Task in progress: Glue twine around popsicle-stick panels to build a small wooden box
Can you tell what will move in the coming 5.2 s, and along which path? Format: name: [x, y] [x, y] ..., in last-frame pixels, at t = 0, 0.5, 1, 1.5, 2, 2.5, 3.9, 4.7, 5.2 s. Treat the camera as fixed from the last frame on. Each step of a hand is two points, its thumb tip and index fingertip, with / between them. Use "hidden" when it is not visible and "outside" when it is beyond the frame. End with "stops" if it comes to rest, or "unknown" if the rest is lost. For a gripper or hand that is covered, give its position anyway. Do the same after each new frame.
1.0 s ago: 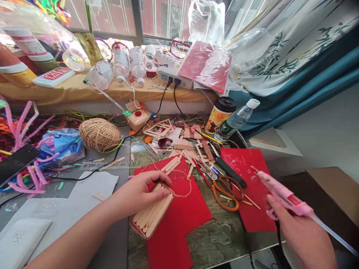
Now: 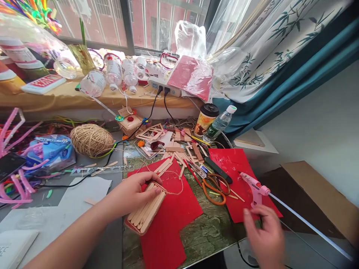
strand of jute twine: [181, 182] [173, 184] [175, 183] [173, 184] [173, 183] [173, 183] [168, 187] stops
right hand: [246, 209]/[249, 209] [175, 198]/[171, 196] [173, 199]/[169, 198] [169, 200]/[166, 200] [169, 201]/[166, 200] [169, 200]/[166, 199] [165, 207]/[163, 198] [167, 207]/[163, 194] [167, 207]/[163, 193]

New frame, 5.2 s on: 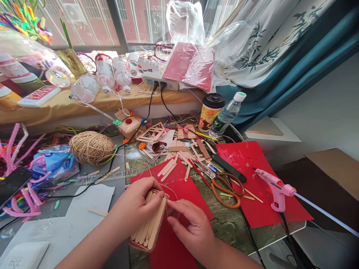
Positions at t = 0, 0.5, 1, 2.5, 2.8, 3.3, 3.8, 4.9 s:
popsicle-stick box: [149, 220] [149, 220] [149, 220] [149, 221] [149, 221] [149, 221] [150, 214] [164, 198]
strand of jute twine: [173, 191] [173, 191] [173, 191] [161, 199] [157, 205] [168, 260] stops
left hand: [161, 192]/[159, 197] [161, 191]/[159, 197] [161, 192]/[159, 197] [139, 176]/[138, 191] [130, 173]/[135, 179] [142, 266]/[128, 204] [136, 231]/[138, 209] [146, 216]/[162, 215]
right hand: [170, 219]/[164, 204] [171, 219]/[165, 204] [170, 218]/[166, 202] [200, 186]/[202, 186] [198, 190]/[198, 201] [178, 212]/[171, 195] [178, 221]/[173, 198] [180, 216]/[181, 188]

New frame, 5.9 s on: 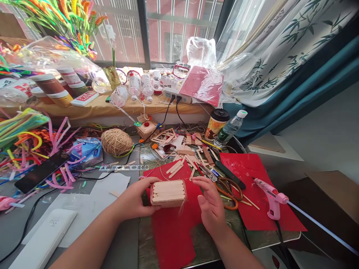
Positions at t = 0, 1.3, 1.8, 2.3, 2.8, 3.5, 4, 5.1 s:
popsicle-stick box: [168, 193] [167, 199] [167, 200] [167, 199] [167, 196] [167, 199] [171, 197] [174, 208]
strand of jute twine: [183, 206] [176, 185] [170, 185] [174, 180] [164, 174] stops
left hand: [156, 205]/[162, 183] [161, 211]/[168, 193] [161, 212]/[168, 193] [160, 219]/[165, 184] [159, 210]/[162, 187] [163, 206]/[169, 187] [167, 231]/[170, 190] [174, 239]/[169, 184]
right hand: [200, 193]/[193, 182] [178, 183]/[176, 188] [178, 186]/[178, 192] [177, 178]/[177, 180] [184, 212]/[187, 190] [179, 206]/[182, 187] [183, 197]/[182, 179] [185, 195]/[183, 187]

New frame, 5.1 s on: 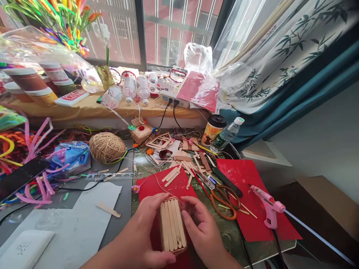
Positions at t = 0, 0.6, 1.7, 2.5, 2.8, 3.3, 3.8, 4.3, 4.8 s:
popsicle-stick box: [173, 225] [172, 226] [163, 231] [164, 229] [167, 231] [168, 225] [179, 225] [184, 227] [187, 227]
strand of jute twine: [161, 186] [161, 186] [176, 204] [183, 203] [186, 209] [182, 211] [168, 202] [181, 206] [185, 203]
left hand: [173, 262]/[167, 196] [165, 218]/[169, 196] [162, 246]/[163, 228] [155, 237]/[161, 227] [150, 244]/[159, 251] [158, 238]/[156, 226] [170, 245]/[172, 204] [175, 237]/[186, 209] [183, 234]/[190, 214]
right hand: [184, 209]/[181, 199] [178, 227]/[177, 209] [187, 224]/[182, 227] [198, 229]/[186, 225] [195, 226]/[192, 228] [189, 218]/[187, 210] [190, 208]/[191, 208] [195, 208]/[192, 212] [199, 214]/[194, 213]

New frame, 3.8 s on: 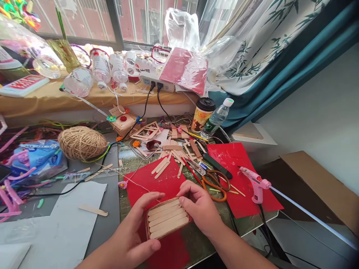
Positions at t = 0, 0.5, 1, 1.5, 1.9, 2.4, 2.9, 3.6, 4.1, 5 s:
popsicle-stick box: [167, 218] [172, 219] [175, 220] [169, 215] [170, 226] [171, 219] [171, 222] [173, 224] [172, 221] [170, 218]
strand of jute twine: [154, 197] [169, 198] [172, 195] [171, 191] [176, 182] [178, 189] [175, 194] [184, 188] [179, 191] [170, 185]
left hand: [158, 240]/[159, 197] [164, 230]/[174, 201] [171, 228]/[178, 206] [166, 220]/[170, 199] [165, 206]/[165, 206] [166, 202]/[168, 206] [164, 205]/[165, 208] [166, 207]/[168, 211] [166, 206]/[168, 209] [154, 201]/[160, 198]
right hand: [179, 199]/[180, 199] [183, 199]/[180, 202] [188, 205]/[182, 204] [177, 220]/[169, 198] [180, 210]/[168, 209] [185, 212]/[179, 210] [186, 210]/[181, 209] [190, 210]/[182, 210] [186, 212]/[180, 213] [175, 221]/[171, 198]

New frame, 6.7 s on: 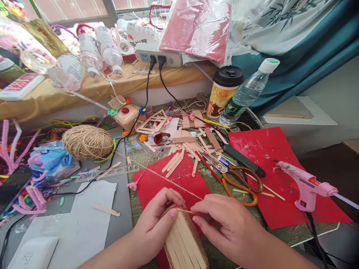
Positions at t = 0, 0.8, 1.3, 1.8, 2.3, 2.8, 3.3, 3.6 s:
popsicle-stick box: [184, 239] [177, 246] [178, 251] [174, 254] [170, 258] [174, 233] [176, 204] [181, 209]
strand of jute twine: [188, 192] [162, 211] [132, 215] [132, 213] [130, 215] stops
left hand: [177, 206]/[182, 208] [150, 245]/[183, 201] outside/[190, 209] outside/[187, 216] outside/[186, 213] [155, 222]/[172, 190] [176, 218]/[170, 193] [166, 214]/[172, 193]
right hand: [196, 217]/[193, 223] [185, 195]/[180, 195] [157, 188]/[151, 191] [151, 188]/[147, 190] outside/[166, 268] [183, 252]/[172, 236] [172, 228]/[172, 206] [188, 231]/[181, 184]

